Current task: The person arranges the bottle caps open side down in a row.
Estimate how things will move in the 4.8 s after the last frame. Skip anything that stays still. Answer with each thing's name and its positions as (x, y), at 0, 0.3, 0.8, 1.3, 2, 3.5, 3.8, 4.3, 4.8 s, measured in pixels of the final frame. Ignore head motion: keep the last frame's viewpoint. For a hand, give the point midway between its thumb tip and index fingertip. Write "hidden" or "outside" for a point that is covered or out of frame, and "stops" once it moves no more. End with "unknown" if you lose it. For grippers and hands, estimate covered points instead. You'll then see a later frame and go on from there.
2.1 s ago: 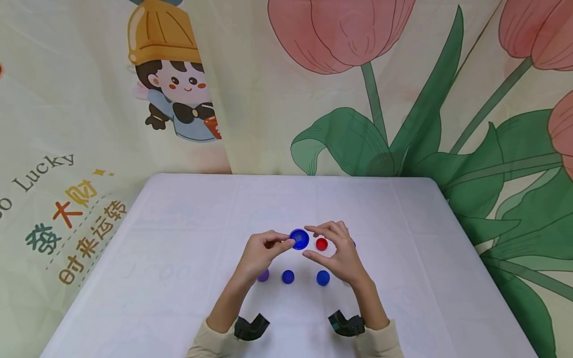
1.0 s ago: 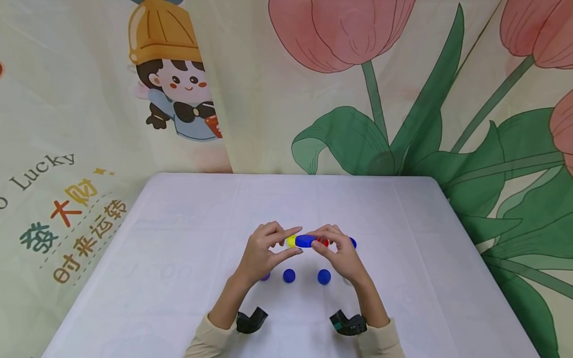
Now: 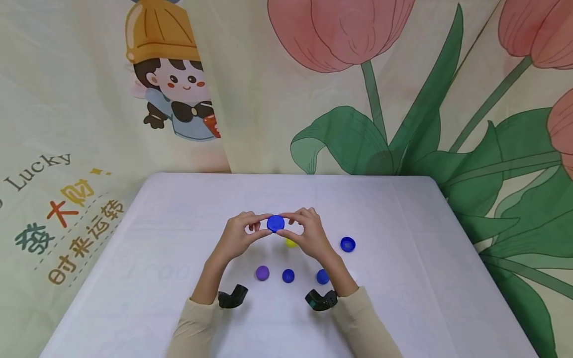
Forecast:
large blue bottle cap: (276, 223) (270, 231) (268, 239) stops
yellow bottle cap: (291, 243) (291, 243) (291, 243) (291, 243) (291, 237) (307, 237) stops
left hand: (258, 224) (253, 230) (250, 238) (261, 234) (273, 236) (287, 235) stops
right hand: (265, 223) (258, 230) (257, 238) (267, 233) (277, 236) (293, 237) (294, 238) (296, 234) (299, 234)

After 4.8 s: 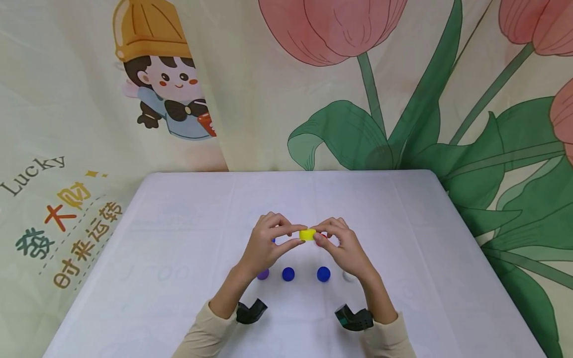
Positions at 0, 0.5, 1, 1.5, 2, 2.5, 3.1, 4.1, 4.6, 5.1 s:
yellow bottle cap: (307, 235) (308, 234) (303, 229) (295, 231) (292, 241) stops
left hand: (288, 234) (290, 233) (286, 230) (280, 229) (276, 239) (284, 234) (303, 238) (305, 227) stops
right hand: (296, 233) (296, 232) (293, 229) (284, 229) (281, 239) (296, 231) (308, 240) (314, 231) stops

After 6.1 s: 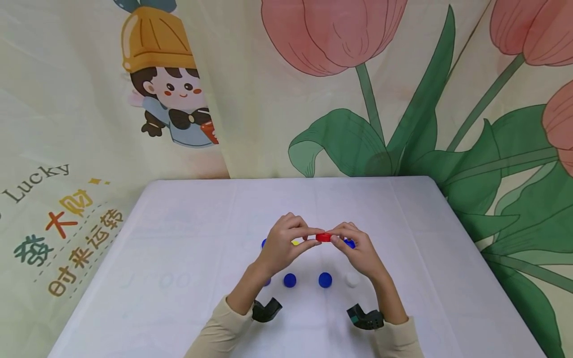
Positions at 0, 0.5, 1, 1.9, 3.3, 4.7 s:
red bottle cap: (324, 237) (326, 236) (325, 233) (321, 244) hidden (323, 250)
large blue bottle cap: (350, 244) (350, 244) (350, 244) hidden (348, 247) (346, 232)
left hand: (305, 237) (307, 236) (307, 232) (303, 245) (330, 244) (320, 227)
right hand: (312, 235) (313, 235) (314, 233) (310, 243) (336, 246) (334, 232)

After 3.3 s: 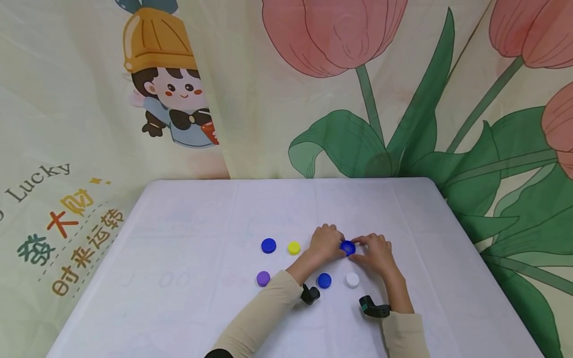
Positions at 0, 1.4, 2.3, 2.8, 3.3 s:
large blue bottle cap: (347, 248) (345, 233) (344, 230) (345, 239) (347, 235)
left hand: (329, 245) (320, 227) (323, 230) (322, 238) (323, 235)
right hand: (335, 247) (334, 232) stops

